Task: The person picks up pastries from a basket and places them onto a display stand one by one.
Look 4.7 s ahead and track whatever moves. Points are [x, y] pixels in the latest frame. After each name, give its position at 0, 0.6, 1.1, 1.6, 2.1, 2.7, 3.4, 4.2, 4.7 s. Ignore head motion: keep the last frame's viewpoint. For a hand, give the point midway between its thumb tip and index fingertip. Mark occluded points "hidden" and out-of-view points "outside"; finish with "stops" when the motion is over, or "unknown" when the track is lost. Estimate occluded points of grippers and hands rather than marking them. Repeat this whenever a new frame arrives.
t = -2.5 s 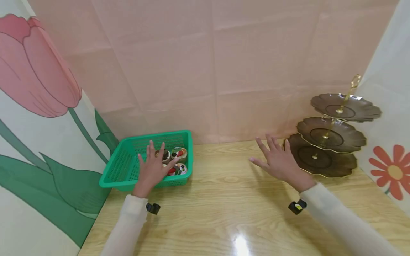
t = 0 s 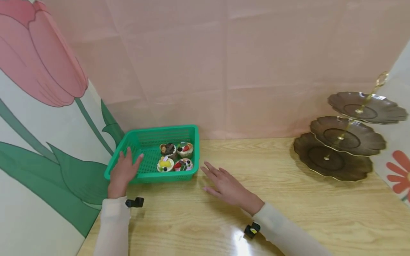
green plastic basket: [156, 154] [156, 154] [158, 154] [172, 153] [191, 153] stops
left hand: [142, 151] [127, 153] [128, 152] [140, 160] [158, 162] [161, 157] [160, 159] [165, 150] [165, 150]
right hand: [210, 177] [206, 177] [207, 176] [219, 172] [242, 171] [246, 170] stops

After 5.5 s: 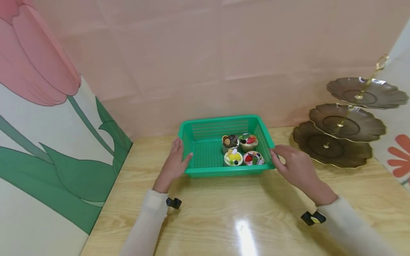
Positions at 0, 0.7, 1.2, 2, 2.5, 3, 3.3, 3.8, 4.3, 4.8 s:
pink-frosted cupcake with strawberry: [254, 159] [254, 159] [254, 159] [252, 157] [252, 158] [251, 158] [249, 156] [249, 150] [262, 139] [297, 113]
right hand: [279, 154] [260, 149] [255, 154] [257, 157] [258, 155] [259, 157] [256, 157] [256, 152] [270, 140] [302, 117]

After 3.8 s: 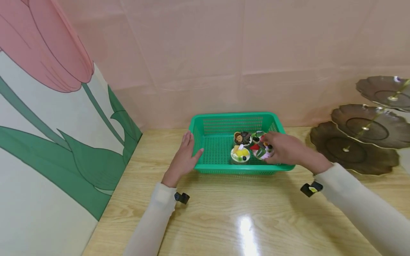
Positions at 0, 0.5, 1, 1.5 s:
pink-frosted cupcake with strawberry: [263, 150] [279, 139] [321, 114] [369, 95]
right hand: [270, 152] [287, 140] [326, 118] [373, 97]

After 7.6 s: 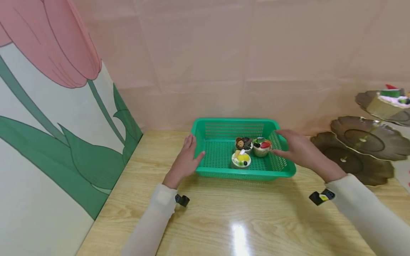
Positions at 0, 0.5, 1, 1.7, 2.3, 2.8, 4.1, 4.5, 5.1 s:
right hand: [282, 142] [274, 144] [272, 147] [273, 151] [270, 152] [269, 151] [269, 152] [269, 153] [269, 147]

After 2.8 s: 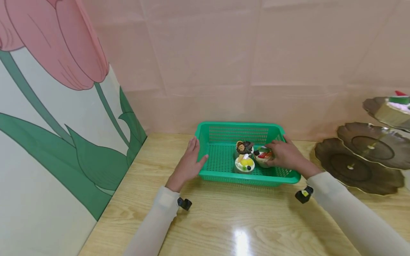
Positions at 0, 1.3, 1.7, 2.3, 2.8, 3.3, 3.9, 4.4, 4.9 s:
cream cupcake with mixed berries: [264, 156] [264, 157] [265, 158] [264, 153] [270, 146] [276, 145] [290, 149] [310, 152] [332, 154]
right hand: [273, 155] [273, 156] [273, 158] [273, 152] [279, 146] [285, 144] [298, 149] [318, 153] [341, 156]

